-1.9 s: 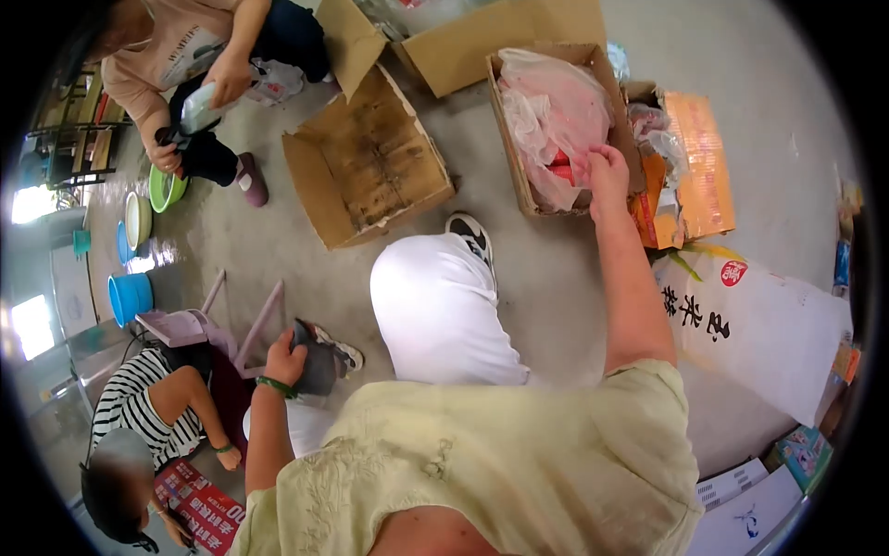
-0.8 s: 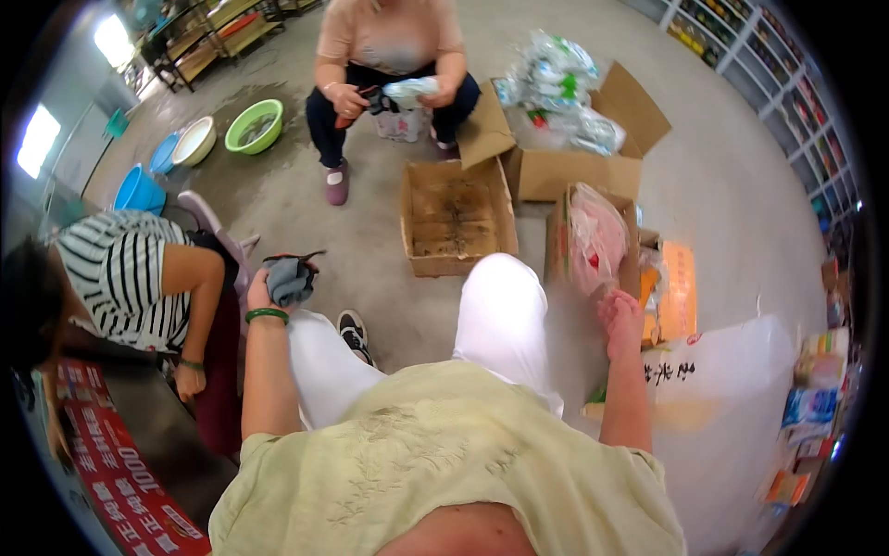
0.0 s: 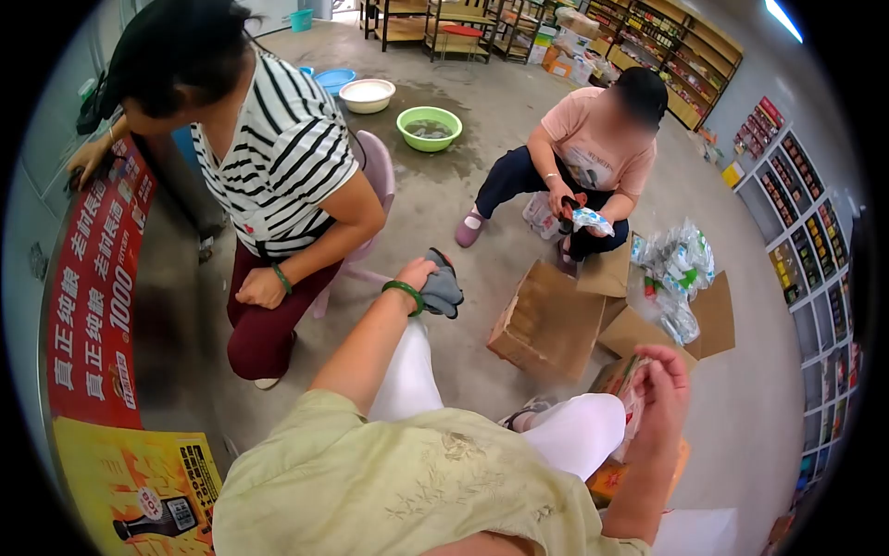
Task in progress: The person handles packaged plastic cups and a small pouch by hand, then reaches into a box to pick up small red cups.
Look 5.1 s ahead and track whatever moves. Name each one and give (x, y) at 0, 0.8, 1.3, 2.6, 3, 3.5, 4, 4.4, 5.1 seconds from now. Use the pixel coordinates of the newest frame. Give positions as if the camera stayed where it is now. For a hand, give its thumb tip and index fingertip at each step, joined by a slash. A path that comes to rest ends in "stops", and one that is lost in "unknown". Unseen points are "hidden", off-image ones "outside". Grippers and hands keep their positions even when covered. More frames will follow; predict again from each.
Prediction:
gray cloth pouch with black trim: (440, 286) (439, 294) (429, 294) (431, 290) (435, 296) (558, 325) (614, 310) (609, 315) (612, 319)
left hand: (436, 265)/(438, 261) (441, 273)/(442, 276) (428, 273)/(430, 273) (433, 265)/(432, 269) (440, 272)/(439, 275) (580, 314)/(571, 319) (628, 307)/(636, 296) (621, 310)/(622, 302) (615, 306)/(617, 300)

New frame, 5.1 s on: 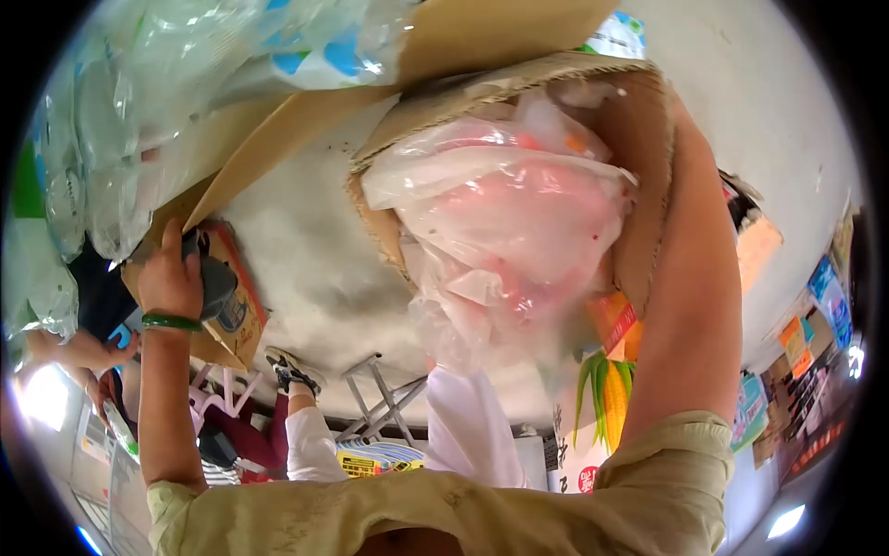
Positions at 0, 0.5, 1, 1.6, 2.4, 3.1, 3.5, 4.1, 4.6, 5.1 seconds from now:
gray cloth pouch with black trim: (214, 281) (213, 271) (290, 358) (269, 484) (302, 528) (279, 544) (314, 525) (304, 551) (273, 508) (356, 521)
white, blue and green pack of clear plastic cups: (615, 38) hidden hidden (277, 471) (318, 498) (310, 506) (317, 516) (318, 511) (311, 531) outside
left hand: (185, 256)/(173, 220) (190, 249)/(178, 221) (293, 370)/(282, 348) (250, 482)/(252, 464) (324, 522)/(321, 531) (289, 545)/(268, 543) (315, 519)/(313, 528) (310, 542)/outside (262, 516)/(255, 512) (354, 523)/(359, 525)
right hand: (633, 91)/(625, 94) (721, 81)/(707, 80) (639, 460)/(666, 378) (301, 510)/(283, 496) (335, 537)/(310, 519) (312, 541)/(297, 524) (331, 549)/(307, 538) (321, 544)/(301, 532) outside outside

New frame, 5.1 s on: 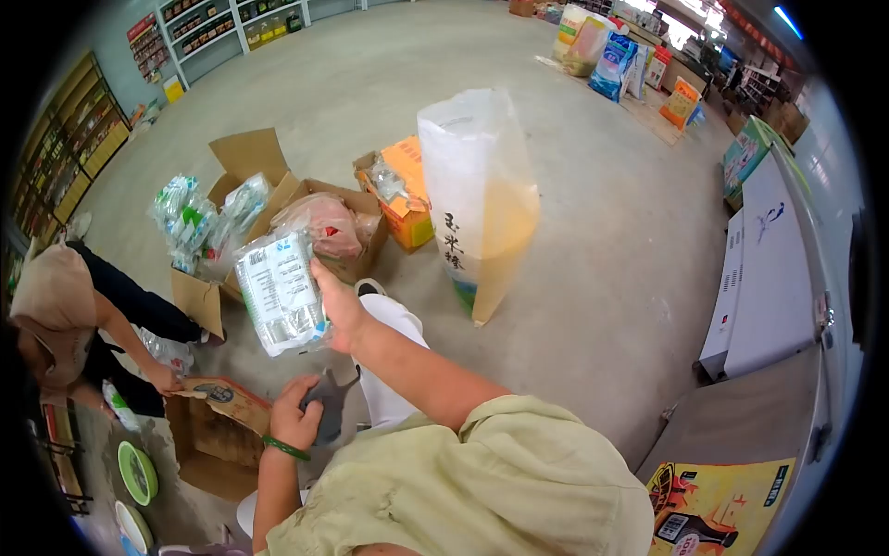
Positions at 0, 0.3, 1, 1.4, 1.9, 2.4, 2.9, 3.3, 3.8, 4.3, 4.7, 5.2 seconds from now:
gray cloth pouch with black trim: (324, 407) (289, 436) (270, 474) (212, 504) (210, 477) (219, 476) (216, 484) (216, 484) (220, 483) (228, 458) (251, 365) (260, 372)
white, blue and green pack of clear plastic cups: (282, 292) (261, 353) (233, 391) (225, 341) (223, 350) (229, 358) (230, 344) (228, 352) (228, 359) (230, 338) (239, 327) (248, 349)
left hand: (316, 399)/(314, 380) (261, 409)/(274, 399) (240, 449)/(247, 435) (198, 511)/(196, 495) (194, 479)/(199, 466) (201, 477)/(206, 464) (198, 487)/(200, 475) (199, 487)/(202, 475) (203, 482)/(208, 468) (209, 445)/(222, 438) (230, 344)/(248, 350) (243, 355)/(260, 358)
right hand: (310, 259)/(278, 271) (275, 325)/(259, 326) (250, 405)/(248, 389) (233, 342)/(232, 341) (233, 351)/(233, 348) (242, 353)/(238, 345) (250, 345)/(241, 336) (245, 350)/(238, 342) (244, 363)/(237, 350) (249, 332)/(242, 334) (255, 318)/(247, 315) (339, 234)/(334, 226)

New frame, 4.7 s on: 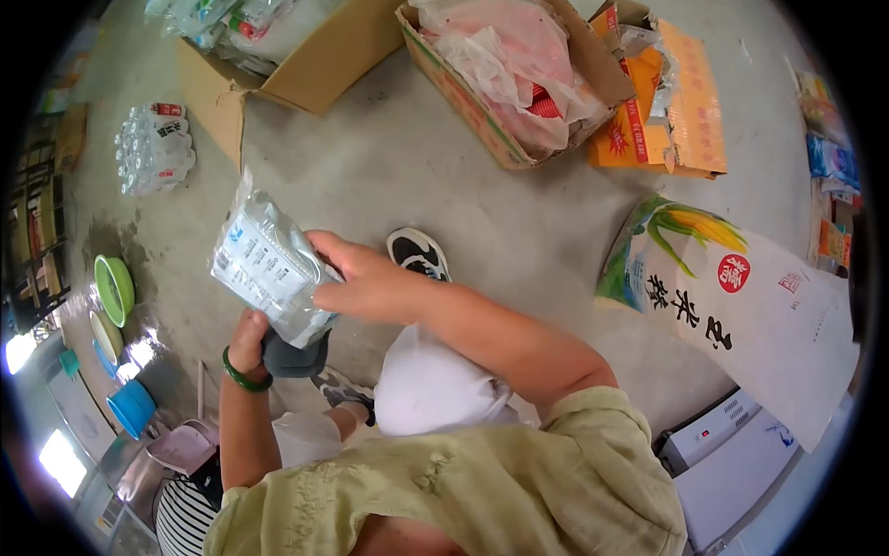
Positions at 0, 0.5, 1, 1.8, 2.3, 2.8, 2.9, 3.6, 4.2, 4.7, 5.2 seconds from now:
gray cloth pouch with black trim: (294, 354) (309, 363) (314, 359) (323, 369) (327, 370) (329, 372) (332, 373) (336, 374) (316, 412) (312, 489) (305, 521)
white, blue and green pack of clear plastic cups: (274, 267) (287, 298) (295, 296) (307, 309) (311, 309) (316, 312) (321, 311) (324, 314) (287, 349) (256, 467) (255, 512)
stack of small red cups: hidden (546, 107) (546, 107) (547, 108) (549, 124) (555, 124) (558, 123) (578, 117) (516, 84) (173, 545) outside
left hand: (252, 309)/(286, 288) (279, 331)/(306, 308) (281, 322)/(306, 310) (299, 333)/(313, 327) (304, 333)/(319, 328) (308, 334)/(322, 330) (312, 334)/(325, 331) (317, 337)/(327, 334) (287, 379)/(301, 362) (266, 488)/(271, 456) (264, 525)/(264, 500)
right hand: (320, 295)/(295, 250) (561, 130)/(557, 104) (560, 155)/(555, 140) (557, 120)/(552, 95) (553, 135)/(553, 105) (562, 144)/(569, 114) (563, 142)/(571, 116) (586, 128)/(589, 114) (548, 93)/(527, 72) (183, 534)/(152, 510) outside/(210, 548)

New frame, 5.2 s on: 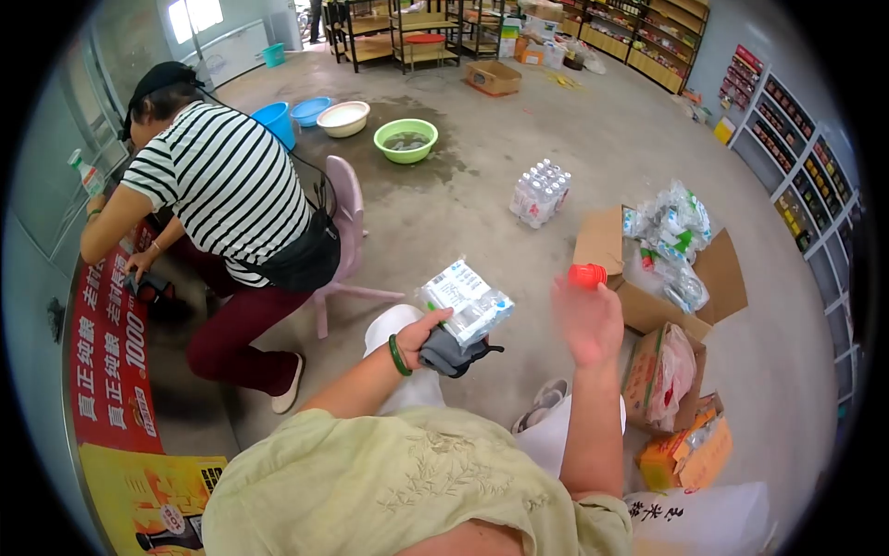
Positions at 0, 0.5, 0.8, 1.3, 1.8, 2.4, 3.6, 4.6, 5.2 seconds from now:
gray cloth pouch with black trim: (453, 353) (452, 358) (454, 358) (456, 359) (468, 361) (477, 352) (490, 361) (422, 299) (413, 304)
white, blue and green pack of clear plastic cups: (465, 302) (472, 308) (473, 310) (474, 310) (489, 315) (497, 315) (506, 322) (420, 252) (415, 253)
stack of small red cups: (588, 277) (569, 266) (561, 274) (573, 278) (628, 310) (673, 418) (660, 405) hidden hidden
left hand: (453, 308)/(479, 313) (460, 315)/(482, 322) (462, 319)/(483, 322) (463, 317)/(485, 324) (476, 324)/(495, 335) (489, 316)/(491, 323) (502, 327)/(506, 340) (411, 259)/(440, 262) (404, 263)/(432, 263)
right hand: (602, 287)/(588, 273) (578, 279)/(580, 258) (555, 286)/(571, 263) (586, 284)/(578, 268) (639, 318)/(635, 306) (673, 419)/(673, 419) (657, 405)/(660, 400) (665, 450)/(655, 441) (631, 341)/(614, 328)

